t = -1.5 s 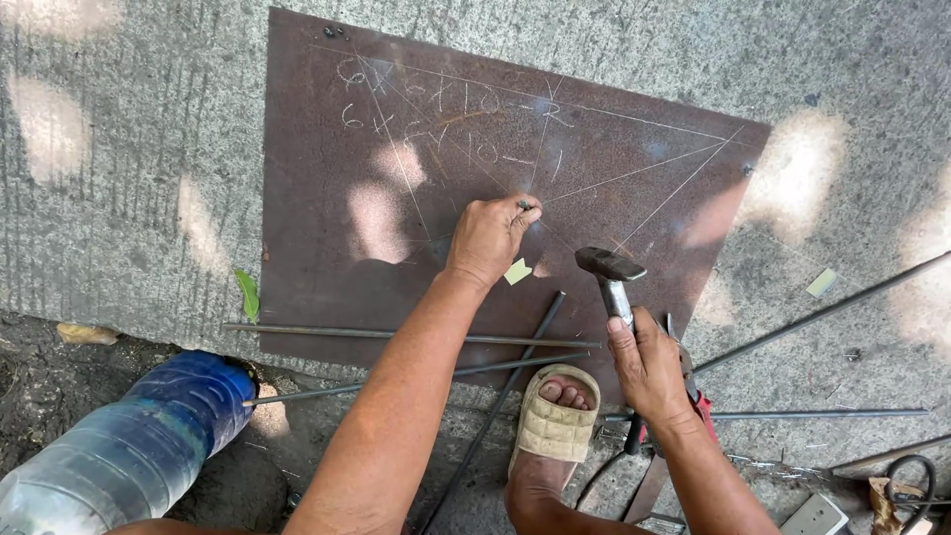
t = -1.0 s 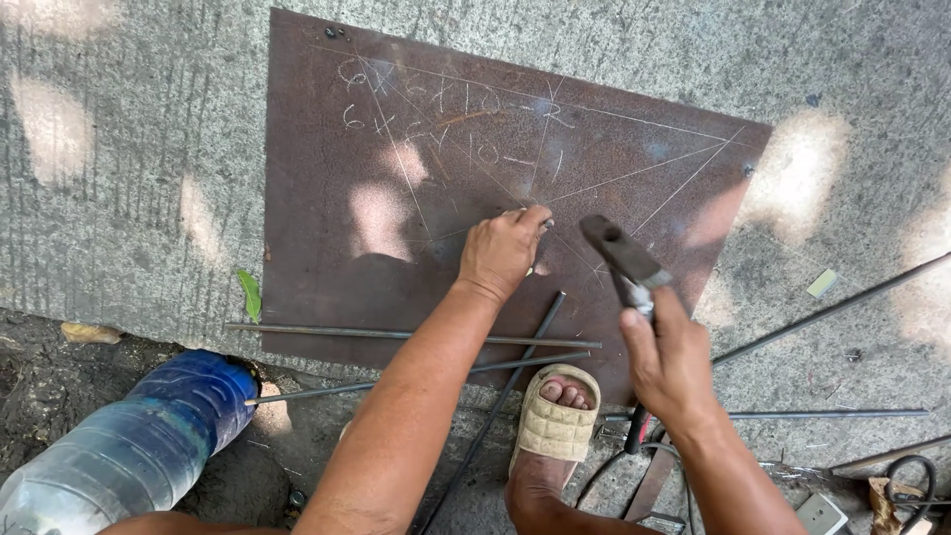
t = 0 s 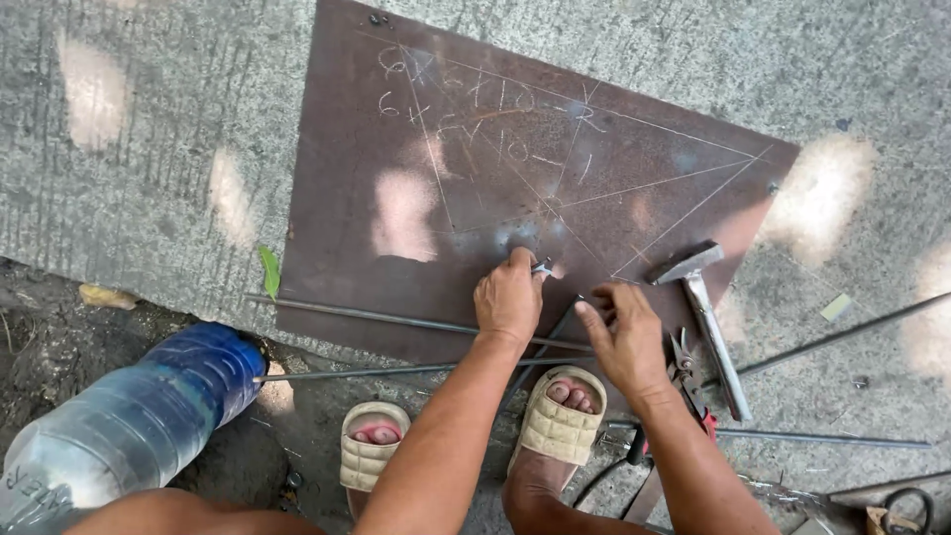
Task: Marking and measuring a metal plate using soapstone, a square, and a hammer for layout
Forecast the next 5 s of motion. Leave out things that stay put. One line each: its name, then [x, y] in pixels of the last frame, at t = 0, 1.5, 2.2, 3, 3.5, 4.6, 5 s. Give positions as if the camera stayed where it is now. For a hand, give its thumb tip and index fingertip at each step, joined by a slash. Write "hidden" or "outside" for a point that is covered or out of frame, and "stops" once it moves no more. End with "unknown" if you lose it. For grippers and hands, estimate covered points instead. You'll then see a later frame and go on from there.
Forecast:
small notched pale blue piece: [544, 269] [545, 229] [547, 228] [548, 227] [579, 211] [573, 211] [579, 203]
left hand: [543, 279]/[533, 271] [449, 227]/[426, 226] [453, 231]/[428, 231] stops
right hand: [584, 306]/[597, 292] [550, 230]/[544, 242] [552, 226]/[548, 243] [554, 226]/[550, 244] [579, 218]/[579, 221] [570, 220]/[574, 212] [580, 210]/[583, 204]

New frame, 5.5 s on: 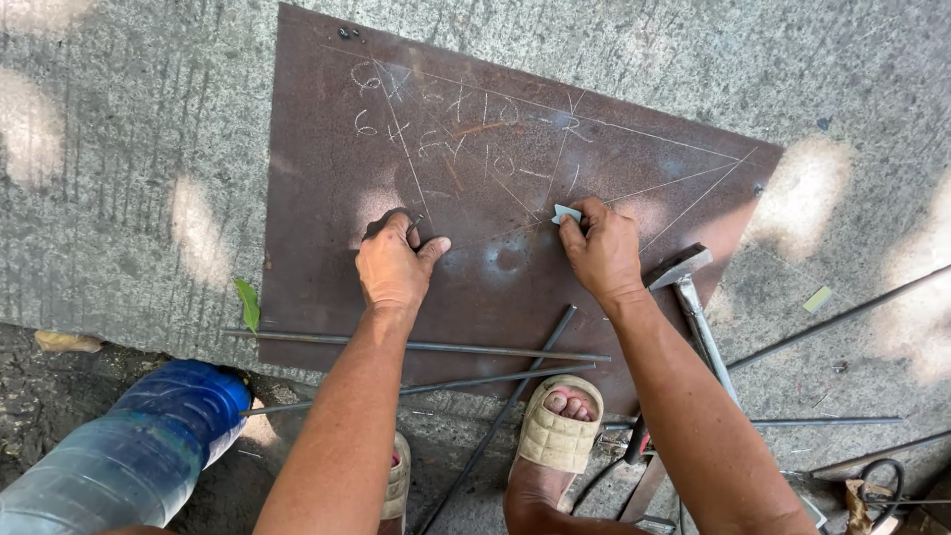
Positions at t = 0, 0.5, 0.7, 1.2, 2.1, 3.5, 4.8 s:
small notched pale blue piece: [566, 214] [568, 214] [568, 212] [557, 205] [549, 193] hidden [543, 217]
right hand: [568, 221]/[572, 214] [568, 220]/[568, 212] [568, 221]/[569, 214] [560, 213]/[566, 207] [552, 199]/[552, 190] [538, 194]/[548, 208] [548, 218]/[550, 219]

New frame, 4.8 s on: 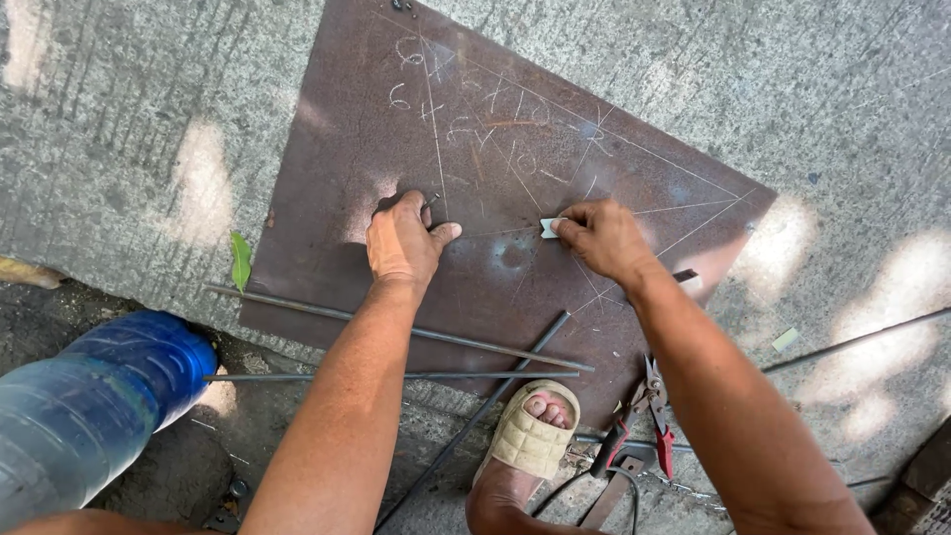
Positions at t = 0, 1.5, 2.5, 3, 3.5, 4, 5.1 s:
small notched pale blue piece: [550, 227] [568, 222] [545, 248] stops
thin steel punch nail: [432, 201] [435, 199] [434, 200] [433, 203] [430, 205] hidden [538, 215]
left hand: [451, 232]/[428, 230] [453, 230]/[429, 229] [455, 233]/[429, 230] [454, 235]/[429, 233] [454, 235]/[428, 233] [456, 216]/[440, 222] [554, 225]/[559, 224]
right hand: [556, 229]/[555, 230] [572, 228]/[570, 226] [548, 249]/[544, 259] [549, 249]/[547, 262] [549, 248]/[548, 260] [548, 247]/[545, 260] [545, 253]/[537, 262]

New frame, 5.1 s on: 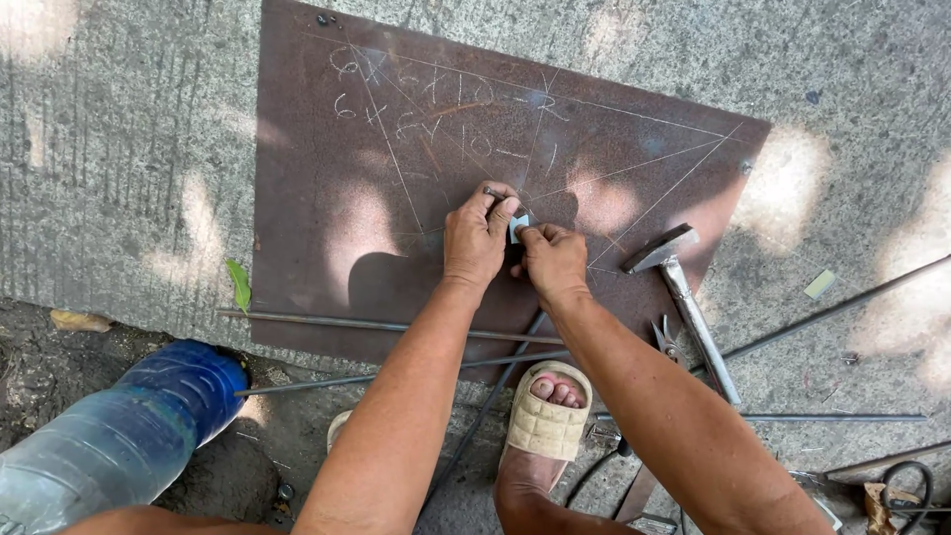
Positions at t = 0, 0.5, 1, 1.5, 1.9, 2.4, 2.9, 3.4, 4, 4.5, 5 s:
metal-handled hammer: [688, 303] [688, 303] [672, 275] [586, 262] [627, 272] [713, 278] stops
small notched pale blue piece: [519, 227] [545, 272] [550, 272] [550, 272] [550, 272] [550, 272] [542, 280] [615, 330] [690, 381] stops
thin steel punch nail: [493, 193] [503, 196] [529, 216] [532, 216] [533, 236] [456, 280] hidden hidden [626, 495] hidden hidden
metal try square: [637, 495] [637, 495] [637, 495] [637, 495] [637, 495] [637, 495] [637, 495] [637, 495] [637, 495] [616, 469] [548, 388]
long thin steel rod: [404, 327] [404, 327] [404, 327] [404, 327] [404, 327] [404, 327] [404, 327] [404, 327] [404, 327] [386, 323] [372, 359]
long thin steel rod: [464, 364] [464, 364] [464, 364] [464, 364] [464, 364] [464, 364] [464, 364] [464, 364] [464, 364] [401, 382] [371, 372]
left hand: [511, 200]/[517, 198] [519, 205]/[524, 203] [523, 221]/[529, 213] [523, 217]/[527, 218] [523, 225]/[525, 221] [468, 281]/[474, 283] [534, 414]/[524, 401] [536, 397]/[529, 386] [587, 484]/[567, 474] [514, 353]/[496, 330] [481, 384]/[472, 350]
right hand: [523, 231]/[519, 241] [553, 284]/[557, 276] [664, 285]/[689, 278] [577, 282]/[583, 294] [605, 277]/[634, 296] [589, 290]/[609, 269] [540, 293]/[556, 275] [669, 349]/[690, 347] [671, 499]/[665, 501] [594, 502]/[623, 510] outside/[694, 516]

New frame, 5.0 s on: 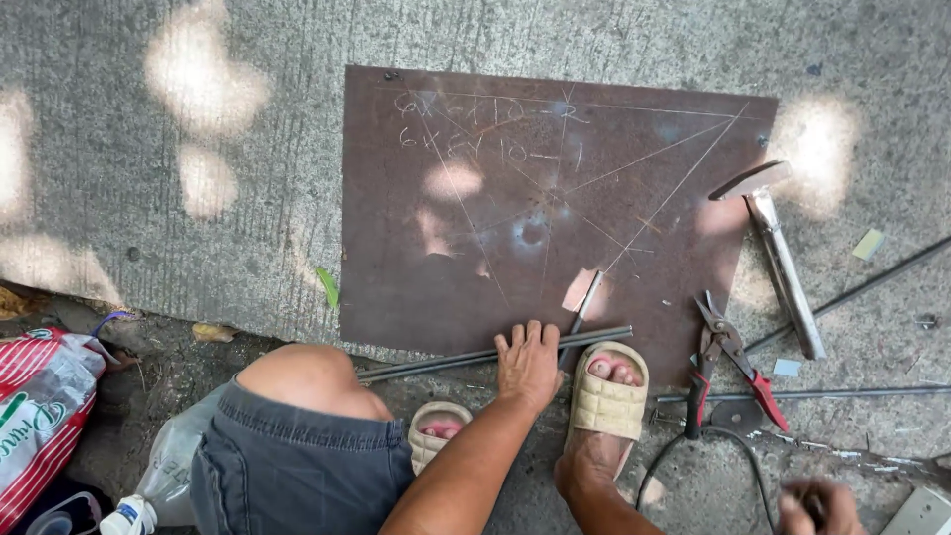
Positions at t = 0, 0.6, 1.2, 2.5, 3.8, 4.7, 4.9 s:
thin steel punch nail: hidden hidden hidden hidden hidden [635, 224] [646, 240]
metal try square: [630, 381] [504, 256] [539, 245] [557, 246] stops
left hand: [558, 373]/[546, 341] [516, 308]/[511, 298] [556, 299]/[542, 288] [568, 263]/[529, 201] [568, 271]/[534, 205] stops
right hand: [803, 515]/[805, 496] [578, 302]/[587, 290] [605, 295]/[612, 287] [598, 289]/[607, 281] [605, 296]/[610, 287] [664, 233]/[647, 227] [673, 232]/[673, 234]

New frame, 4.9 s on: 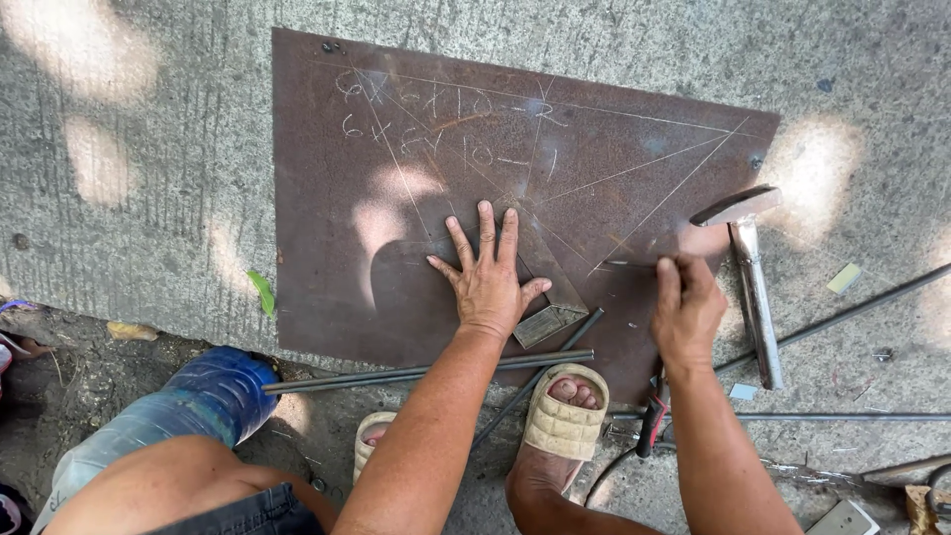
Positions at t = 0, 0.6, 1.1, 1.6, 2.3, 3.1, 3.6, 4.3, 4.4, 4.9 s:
thin steel punch nail: [632, 263] [552, 226] [539, 212] [538, 213] [537, 214] [605, 298] [624, 295] [551, 211] [544, 215] [541, 205]
metal try square: [539, 262] [540, 260] [536, 265] [533, 269] [536, 266] [529, 253] [483, 198] [462, 176] stops
right hand: [663, 259]/[663, 259] [566, 243]/[565, 224] [554, 231]/[549, 216] [542, 238]/[552, 241] [550, 224]/[555, 225] [607, 313]/[603, 295] [650, 311]/[637, 299] [554, 223]/[556, 216] stops

